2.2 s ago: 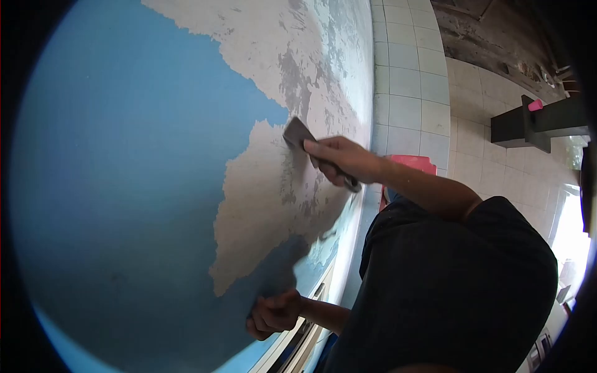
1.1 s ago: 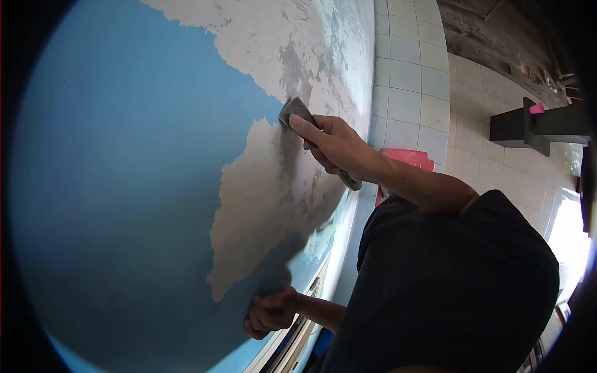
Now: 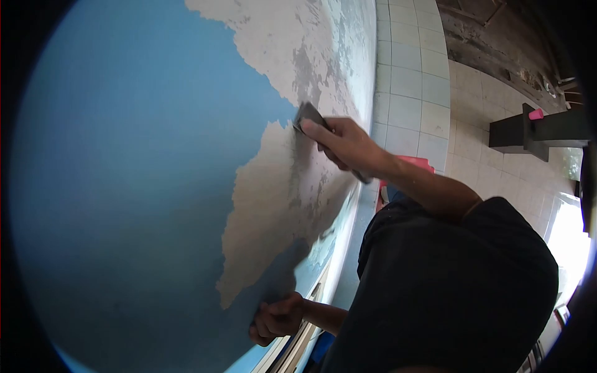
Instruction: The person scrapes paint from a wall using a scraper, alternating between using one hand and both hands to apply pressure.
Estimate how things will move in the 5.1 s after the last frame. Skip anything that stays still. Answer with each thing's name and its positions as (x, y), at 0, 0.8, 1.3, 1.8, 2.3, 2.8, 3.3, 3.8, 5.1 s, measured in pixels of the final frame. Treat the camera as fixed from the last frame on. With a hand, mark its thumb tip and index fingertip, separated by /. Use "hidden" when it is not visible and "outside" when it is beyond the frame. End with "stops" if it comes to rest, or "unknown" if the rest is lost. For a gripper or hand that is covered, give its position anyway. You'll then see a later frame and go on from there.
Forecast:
metal paint scraper: (328, 140) (331, 144) (327, 130) (331, 140) (337, 144) (332, 133) (333, 125) (337, 122) (328, 139)
right hand: (303, 123)/(318, 150) (308, 123)/(321, 149) (305, 114)/(319, 141) (308, 118)/(319, 144) (310, 120)/(324, 145) (309, 115)/(323, 140) (306, 109)/(321, 134) (309, 110)/(323, 133) (307, 112)/(324, 141)

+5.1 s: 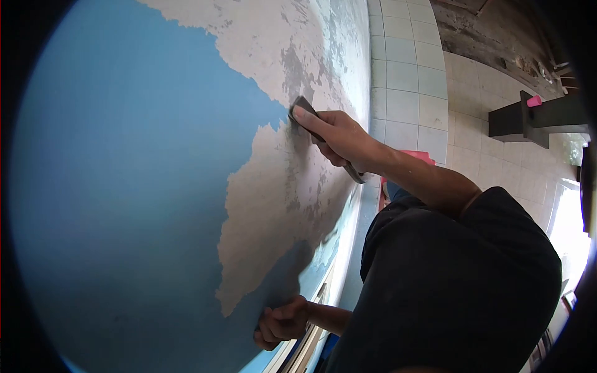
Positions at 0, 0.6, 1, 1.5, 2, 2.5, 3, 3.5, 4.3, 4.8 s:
metal paint scraper: (323, 139) (324, 154) (326, 148) (328, 145) (327, 132) (319, 114) (325, 134) (325, 135) (320, 119) (318, 116)
right hand: (299, 113)/(319, 142) (301, 113)/(321, 145) (298, 116)/(321, 145) (299, 112)/(319, 141) (300, 111)/(317, 138) (293, 100)/(310, 128) (296, 117)/(311, 144) (297, 116)/(315, 141) (294, 105)/(315, 131) (292, 100)/(310, 128)

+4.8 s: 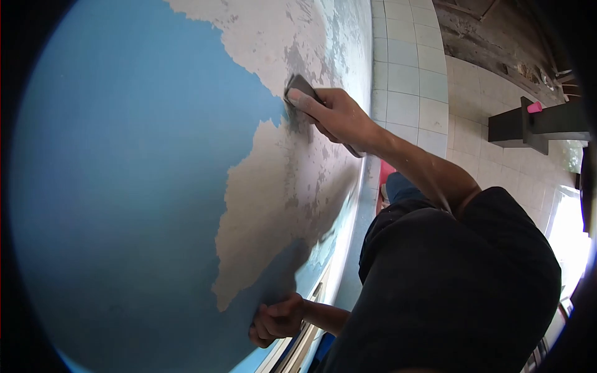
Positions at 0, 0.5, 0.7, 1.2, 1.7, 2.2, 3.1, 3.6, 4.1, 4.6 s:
metal paint scraper: (319, 114) (323, 139) (324, 144) (323, 136) (319, 124) (323, 133) (319, 138) (319, 147) (314, 134) (314, 143)
right hand: (294, 96)/(311, 125) (294, 119)/(309, 148) (296, 121)/(315, 152) (296, 117)/(312, 146) (293, 103)/(313, 134) (293, 110)/(314, 142) (288, 117)/(307, 147) (291, 123)/(310, 152) (286, 116)/(307, 146) (281, 125)/(304, 155)

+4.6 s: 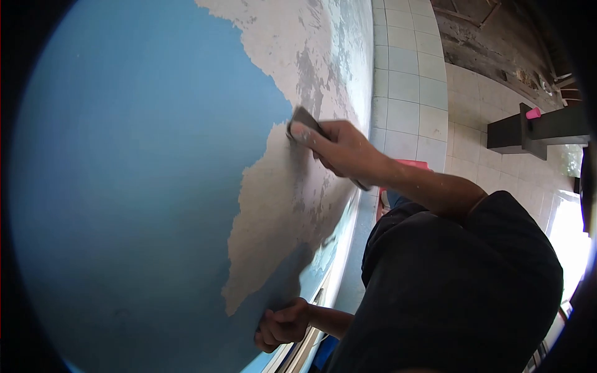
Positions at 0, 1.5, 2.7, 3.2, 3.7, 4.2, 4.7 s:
metal paint scraper: (325, 147) (331, 140) (330, 129) (323, 131) (324, 130) (326, 147) (321, 132)
right hand: (294, 128)/(313, 159) (298, 116)/(316, 148) (300, 104)/(320, 136) (297, 103)/(316, 136) (296, 106)/(314, 139) (297, 124)/(316, 156) (295, 113)/(315, 147)

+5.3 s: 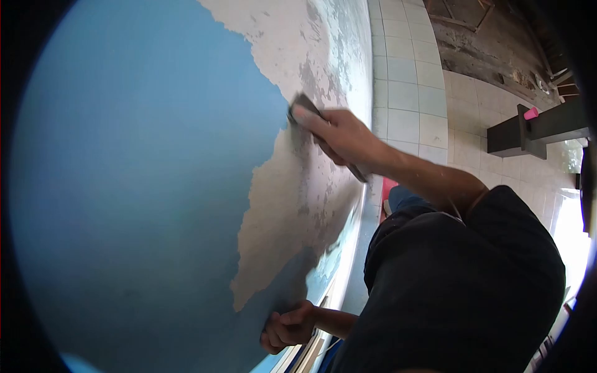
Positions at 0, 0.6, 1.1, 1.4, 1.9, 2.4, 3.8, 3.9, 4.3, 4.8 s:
metal paint scraper: (324, 136) (327, 136) (323, 131) (323, 141) (325, 151) (321, 145) (319, 137) (321, 138) (322, 147) (319, 135)
right hand: (297, 113)/(316, 145) (298, 114)/(319, 146) (296, 110)/(313, 141) (295, 119)/(310, 151) (293, 131)/(312, 160) (292, 127)/(314, 159) (292, 110)/(311, 147) (295, 113)/(313, 148) (292, 118)/(312, 155) (295, 106)/(315, 142)

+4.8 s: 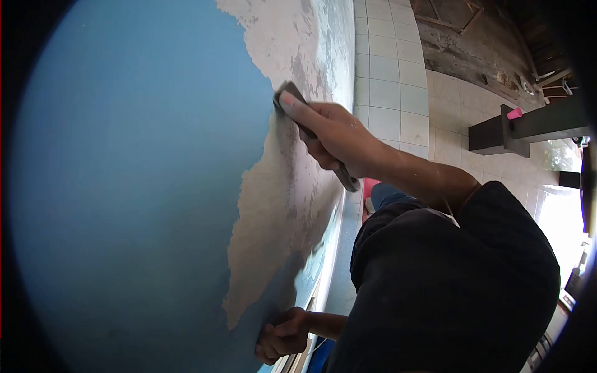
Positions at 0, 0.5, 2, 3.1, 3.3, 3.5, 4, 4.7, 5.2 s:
metal paint scraper: (312, 135) (314, 135) (319, 117) (316, 145) (313, 136) (313, 119) (317, 126) (315, 108) (317, 143)
right hand: (287, 103)/(307, 142) (286, 99)/(307, 138) (290, 98)/(305, 131) (285, 124)/(302, 155) (283, 112)/(302, 149) (282, 96)/(299, 134) (284, 100)/(301, 137) (287, 85)/(304, 125) (290, 114)/(308, 147)

